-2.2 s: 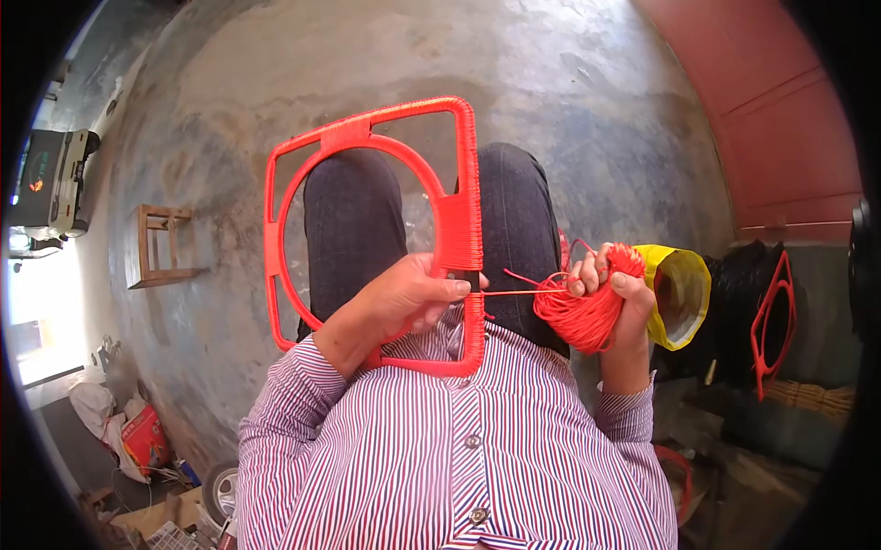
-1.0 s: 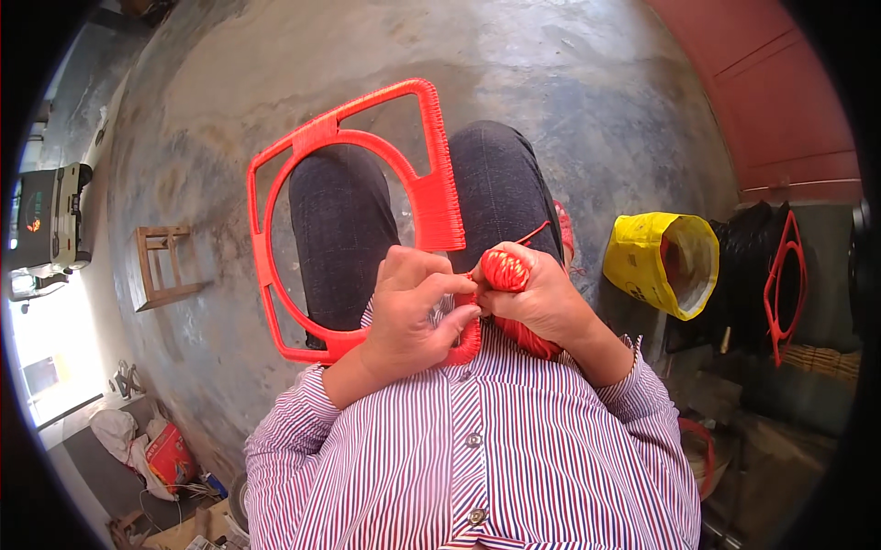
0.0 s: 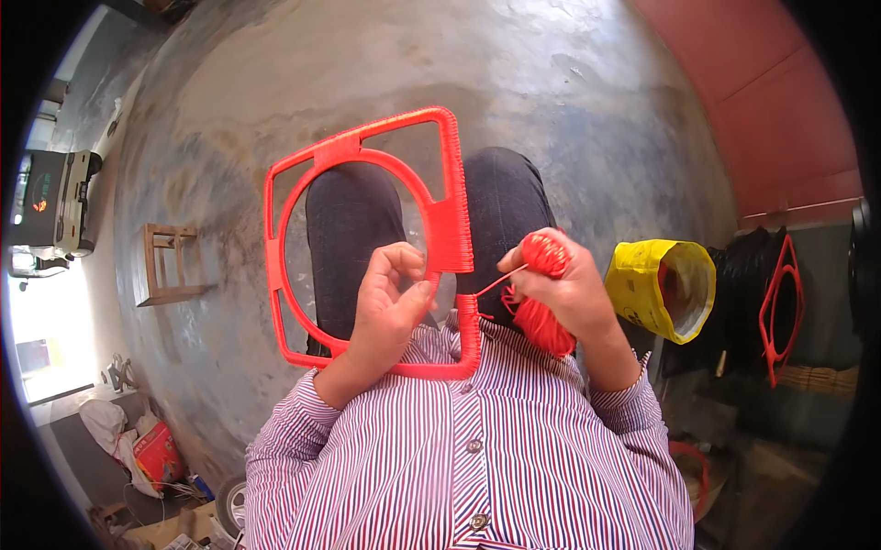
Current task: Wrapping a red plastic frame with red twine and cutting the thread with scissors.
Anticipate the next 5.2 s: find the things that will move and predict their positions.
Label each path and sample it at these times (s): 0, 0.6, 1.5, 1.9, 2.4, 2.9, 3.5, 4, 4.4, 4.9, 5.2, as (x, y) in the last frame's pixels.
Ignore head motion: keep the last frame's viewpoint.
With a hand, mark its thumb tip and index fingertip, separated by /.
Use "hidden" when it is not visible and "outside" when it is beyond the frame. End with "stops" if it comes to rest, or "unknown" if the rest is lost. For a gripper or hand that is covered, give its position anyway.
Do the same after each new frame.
bundle of red twine: (545, 293) (421, 238) (405, 264) (397, 276) (399, 274) (424, 315) (547, 242) (634, 258) (527, 297) (731, 255) (694, 259)
left hand: (428, 282)/(419, 263) (382, 240)/(428, 252) (378, 294)/(408, 234) (380, 306)/(399, 255) (386, 304)/(391, 254) (418, 331)/(419, 300) (400, 323)/(409, 258) (443, 287)/(455, 282) (464, 288)/(460, 299) stops
right hand: (515, 276)/(517, 260) (435, 307)/(395, 289) (498, 250)/(503, 239) (494, 319)/(478, 302) (503, 237)/(508, 222) (465, 350)/(446, 312) (584, 246)/(581, 210) (696, 277)/(667, 221) (556, 289)/(532, 245) (785, 237)/(766, 213) (725, 231)/(720, 224)

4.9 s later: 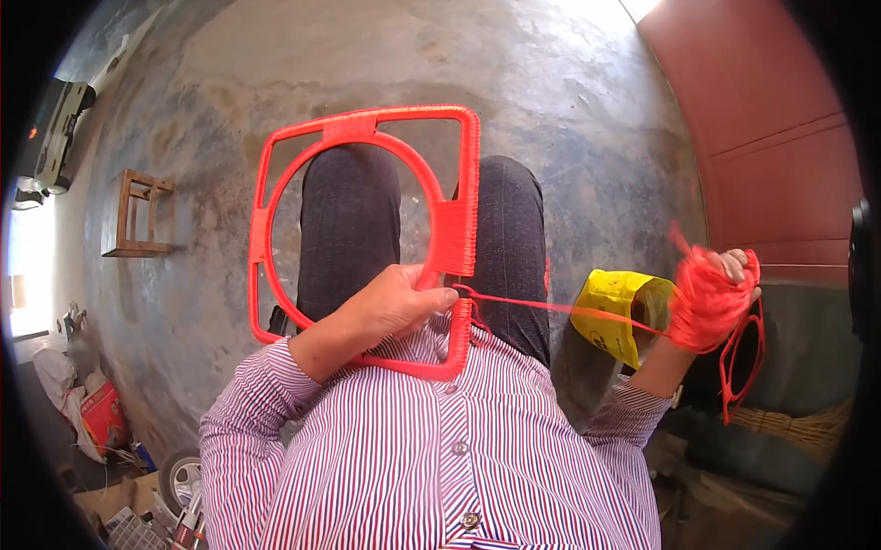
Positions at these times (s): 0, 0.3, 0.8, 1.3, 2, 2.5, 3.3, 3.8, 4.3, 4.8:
bundle of red twine: (709, 297) (674, 295) (583, 341) (621, 294) (484, 338) (420, 306) (531, 244) (510, 301) (512, 300) (522, 284)
left hand: (461, 289)/(453, 301) (462, 288)/(454, 298) (452, 279)/(440, 302) (441, 291)/(439, 288) (431, 340)/(439, 306) (417, 321)/(401, 294) (409, 305)/(416, 249) (413, 312)/(424, 260) (417, 318)/(431, 272) (417, 315)/(431, 266)
right hand: (761, 289)/(748, 265) (707, 275)/(703, 267) (588, 345)/(579, 315) (633, 262)/(631, 246) (470, 330)/(452, 260) (435, 342)/(438, 280) (582, 221)/(558, 207) (512, 309)/(510, 274) (520, 314)/(531, 282) (527, 317)/(537, 278)

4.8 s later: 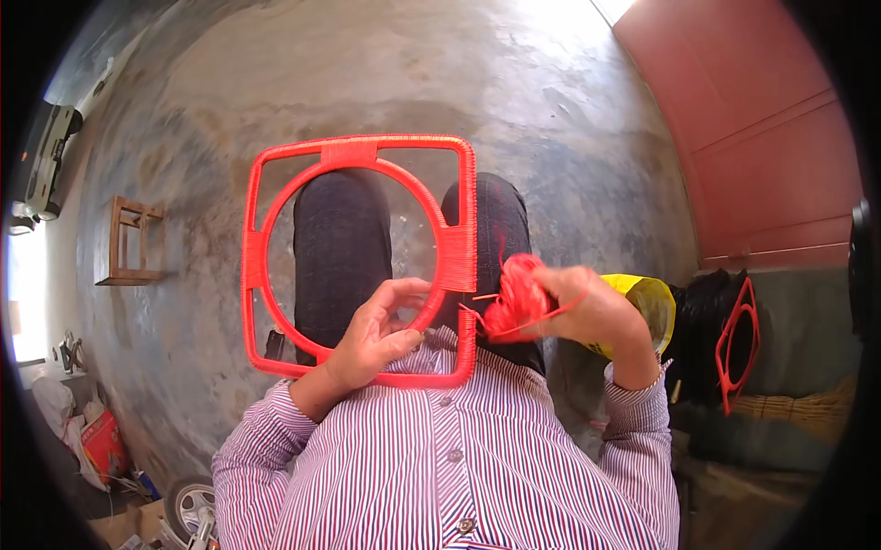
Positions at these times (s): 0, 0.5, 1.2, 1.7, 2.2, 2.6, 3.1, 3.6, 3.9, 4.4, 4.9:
bundle of red twine: (518, 298) (579, 320) (541, 329) (563, 337) (576, 292) (424, 260) (410, 315) (433, 355) (501, 295) (708, 311) (556, 335)
left hand: (420, 335)/(429, 287) (418, 327)/(426, 279) (457, 290)/(459, 291) (446, 299)/(458, 302) (439, 304)/(452, 301) (393, 263)/(425, 260) (424, 331)/(428, 290) (417, 340)/(423, 295) (406, 318)/(420, 279) (453, 304)/(454, 308) (452, 303)/(449, 316)
right hand: (525, 329)/(532, 291) (574, 316)/(585, 300) (512, 324)/(502, 294) (544, 335)/(554, 329) (569, 273)/(573, 256) (466, 329)/(437, 302) (463, 343)/(444, 322) (463, 350)/(452, 312) (526, 311)/(524, 282) (742, 306)/(736, 261) (532, 338)/(535, 321)

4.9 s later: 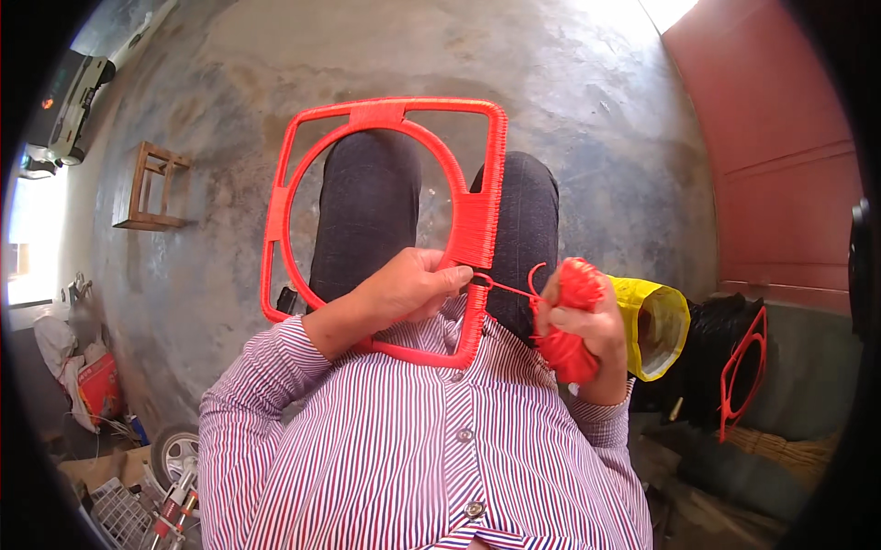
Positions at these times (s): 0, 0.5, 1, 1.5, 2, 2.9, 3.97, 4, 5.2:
bundle of red twine: (571, 323) (650, 310) (673, 313) (506, 330) (494, 332) (433, 299) (486, 271) (486, 269) (435, 326)
left hand: (471, 274)/(465, 288) (452, 274)/(450, 287) (442, 276)/(444, 250) (434, 320)/(457, 272) (450, 329)/(445, 304) (461, 316)/(445, 267) (433, 278)/(422, 282) (434, 281)/(423, 283) (431, 286)/(427, 277)
right hand: (547, 322)/(553, 305) (648, 284)/(649, 272) (696, 303)/(687, 288) (478, 320)/(484, 226) (500, 294)/(500, 223) (440, 316)/(447, 281) (513, 265)/(507, 241) (521, 257)/(513, 236) (441, 358)/(414, 326)

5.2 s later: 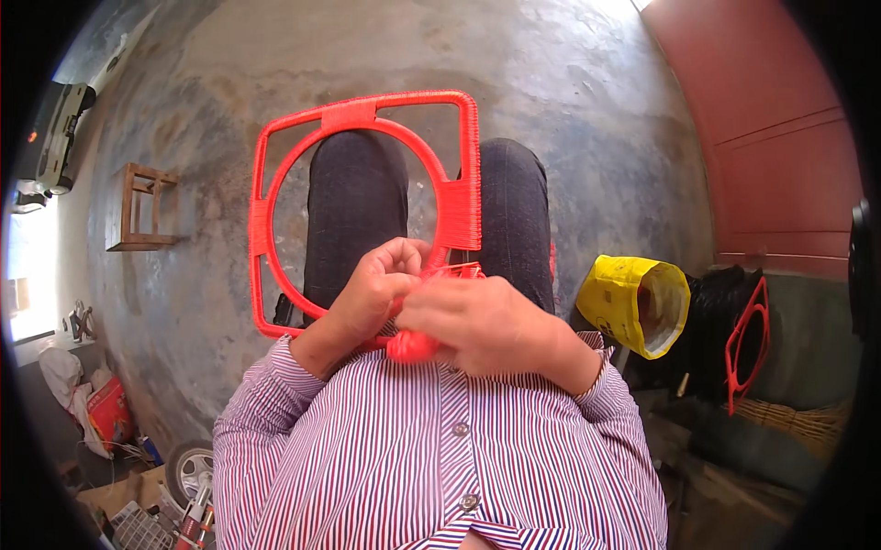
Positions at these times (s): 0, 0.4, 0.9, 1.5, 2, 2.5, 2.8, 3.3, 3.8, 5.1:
bundle of red twine: (427, 323) (476, 267) (491, 256) (606, 267) (555, 284) (543, 278) (521, 284) (494, 299) (556, 283) (504, 307)
left hand: (420, 283)/(415, 275) (424, 277)/(427, 255) (418, 287)/(436, 254) (452, 276)/(452, 264) (455, 258)/(458, 271) (459, 259)/(457, 269) (450, 258)/(455, 269) (445, 256)/(454, 257) (439, 273)/(440, 247) (432, 298)/(428, 288)
right hand: (436, 355)/(405, 326) (490, 275)/(493, 231) (554, 237)/(511, 193) (624, 236)/(609, 213) (560, 263)/(542, 243) (558, 238)/(549, 248) (506, 256)/(506, 249) (458, 289)/(462, 265) (551, 258)/(548, 237) (474, 306)/(470, 280)

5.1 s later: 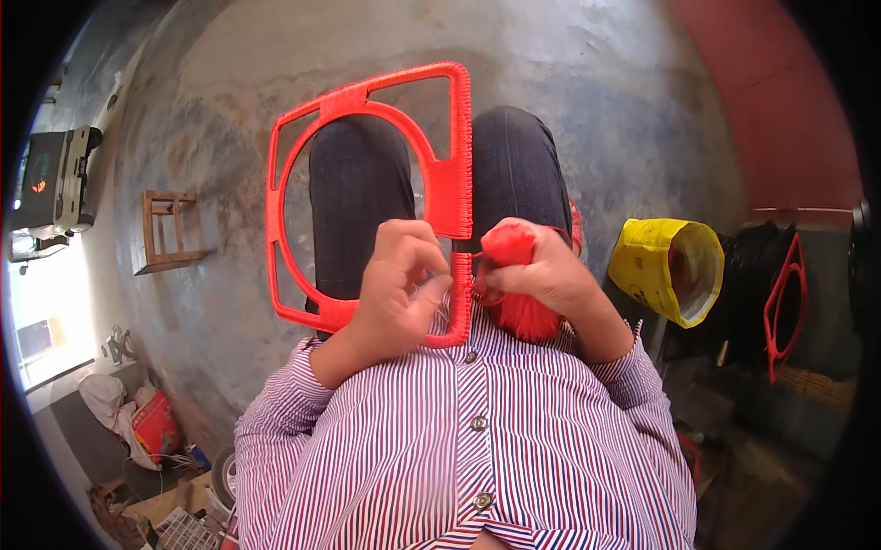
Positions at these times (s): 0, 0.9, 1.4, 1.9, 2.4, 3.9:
bundle of red twine: (519, 282) (637, 207) (404, 235) (399, 240) (400, 246) (542, 206)
left hand: (442, 278)/(436, 269) (414, 237)/(419, 233) (383, 220)/(424, 200) (374, 250)/(407, 199) (386, 260)/(406, 203) (405, 280)/(422, 219)
right hand: (487, 283)/(481, 256) (668, 181)/(666, 173) (456, 275)/(422, 262) (493, 245)/(489, 237) (489, 281)/(486, 270) (589, 218)/(599, 170)

